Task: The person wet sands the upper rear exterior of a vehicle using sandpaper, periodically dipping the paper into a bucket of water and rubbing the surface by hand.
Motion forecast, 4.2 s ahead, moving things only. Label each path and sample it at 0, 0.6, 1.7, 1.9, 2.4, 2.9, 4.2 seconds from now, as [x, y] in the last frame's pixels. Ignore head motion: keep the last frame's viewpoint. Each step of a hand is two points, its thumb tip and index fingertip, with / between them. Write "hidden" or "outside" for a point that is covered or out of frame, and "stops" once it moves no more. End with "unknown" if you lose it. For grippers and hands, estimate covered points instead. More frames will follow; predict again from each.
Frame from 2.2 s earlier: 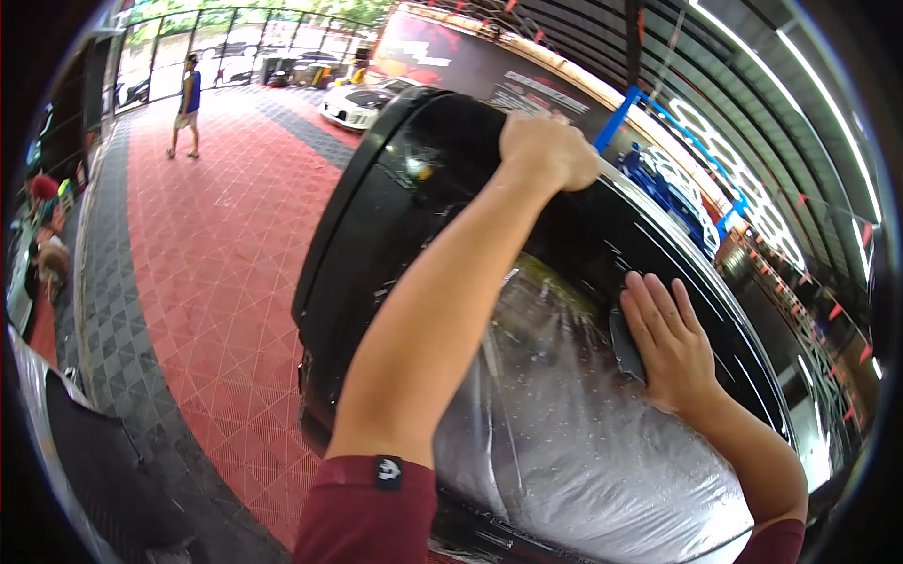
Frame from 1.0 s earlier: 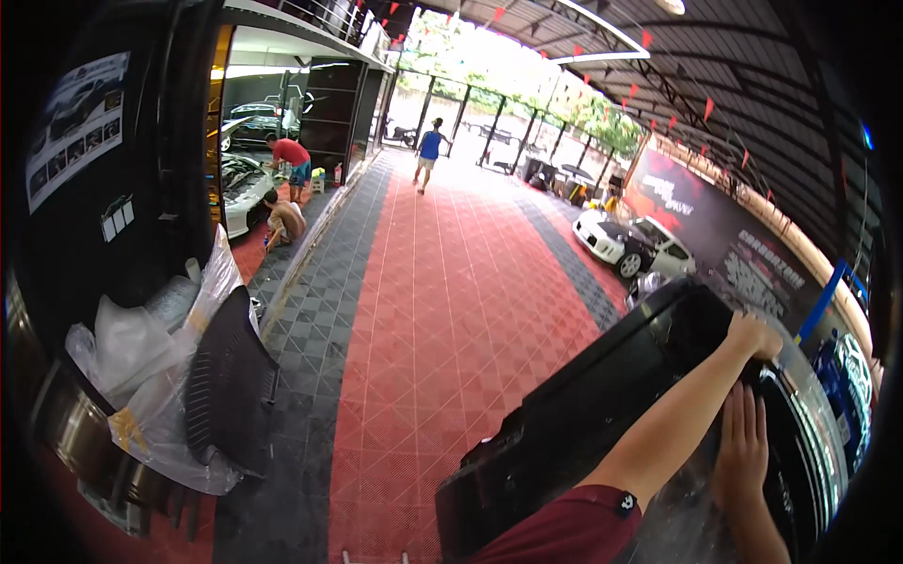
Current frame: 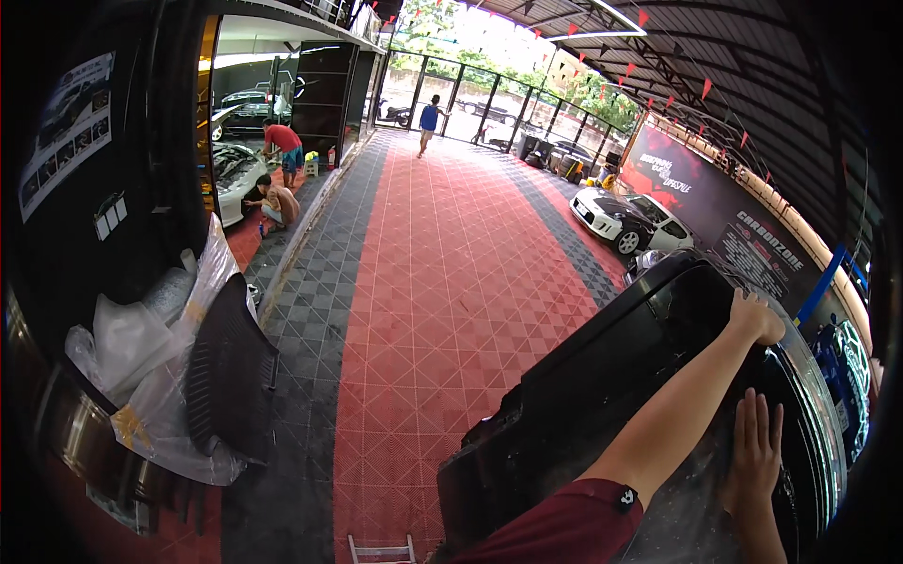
dark gray sandpaper sheet: hidden hidden hidden hidden [730, 445] [702, 347] [691, 335]
left hand: [774, 328]/[769, 323] [769, 332]/[766, 315] [795, 475]/[803, 427] unknown
right hand: [731, 433]/[745, 389] [697, 377]/[711, 334] unknown

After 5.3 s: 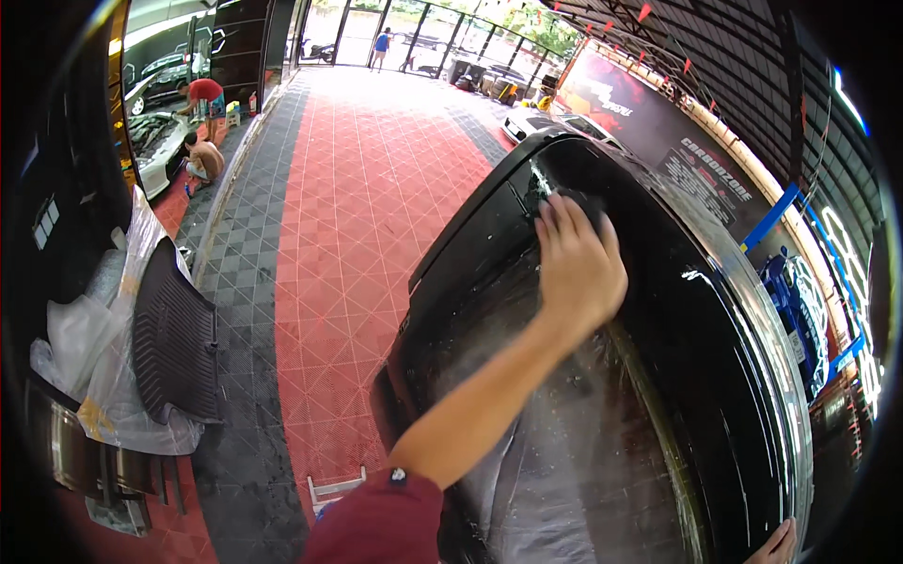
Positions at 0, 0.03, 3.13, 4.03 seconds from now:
dark gray sandpaper sheet: [576, 213] [606, 241] [574, 218] [662, 310]
left hand: [603, 230]/[568, 200] [614, 245]/[580, 213] [614, 253]/[581, 216] [671, 327]/[653, 270]

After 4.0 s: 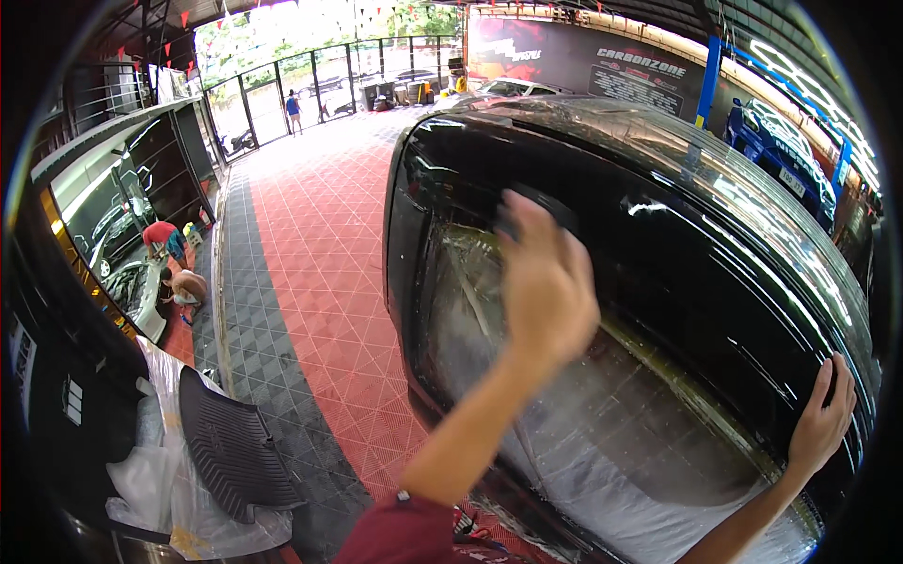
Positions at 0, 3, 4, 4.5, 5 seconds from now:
dark gray sandpaper sheet: [538, 214] [444, 177] [444, 163] [427, 178] [507, 208]
left hand: [554, 224]/[510, 186] [474, 184]/[438, 167] [476, 167]/[444, 156] [468, 175]/[431, 165] [515, 208]/[478, 188]

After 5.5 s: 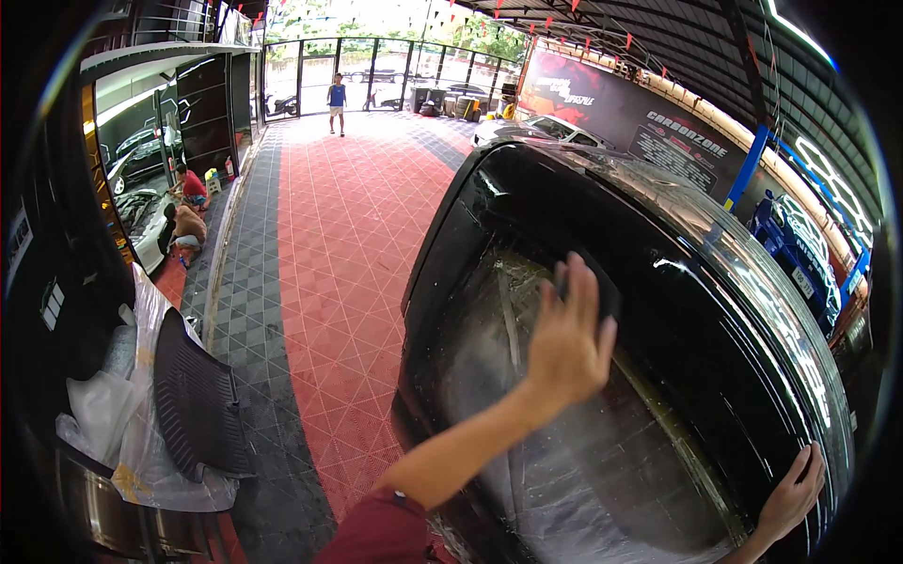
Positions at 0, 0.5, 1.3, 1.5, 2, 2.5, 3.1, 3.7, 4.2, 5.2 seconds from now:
dark gray sandpaper sheet: [588, 289] [607, 286] [492, 204] [618, 294] [740, 514] [764, 535] [753, 561] [706, 505] [722, 482] [695, 454]
left hand: [605, 301]/[574, 250] [634, 318]/[598, 262] [530, 223]/[508, 196] [646, 314]/[603, 265] [721, 521]/[725, 516] [680, 443]/[707, 380] [627, 359]/[620, 298] [665, 183]/[654, 175] [673, 208]/[651, 217] [680, 229]/[679, 224]

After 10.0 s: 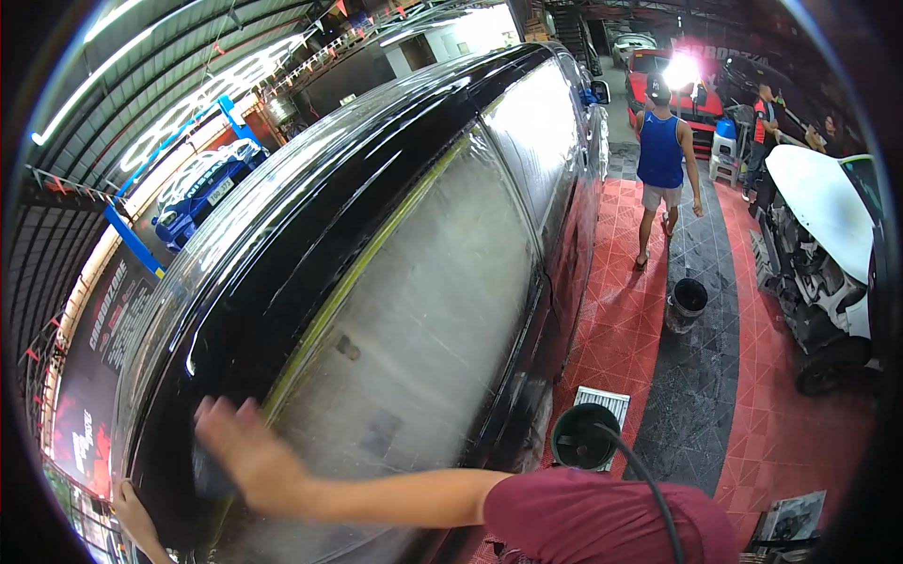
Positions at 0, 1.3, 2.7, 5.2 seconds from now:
dark gray sandpaper sheet: [216, 461] [375, 191] [298, 257] [447, 119]
right hand: [238, 462]/[210, 413] [346, 215]/[373, 181] [284, 308]/[293, 254] [434, 118]/[456, 110]

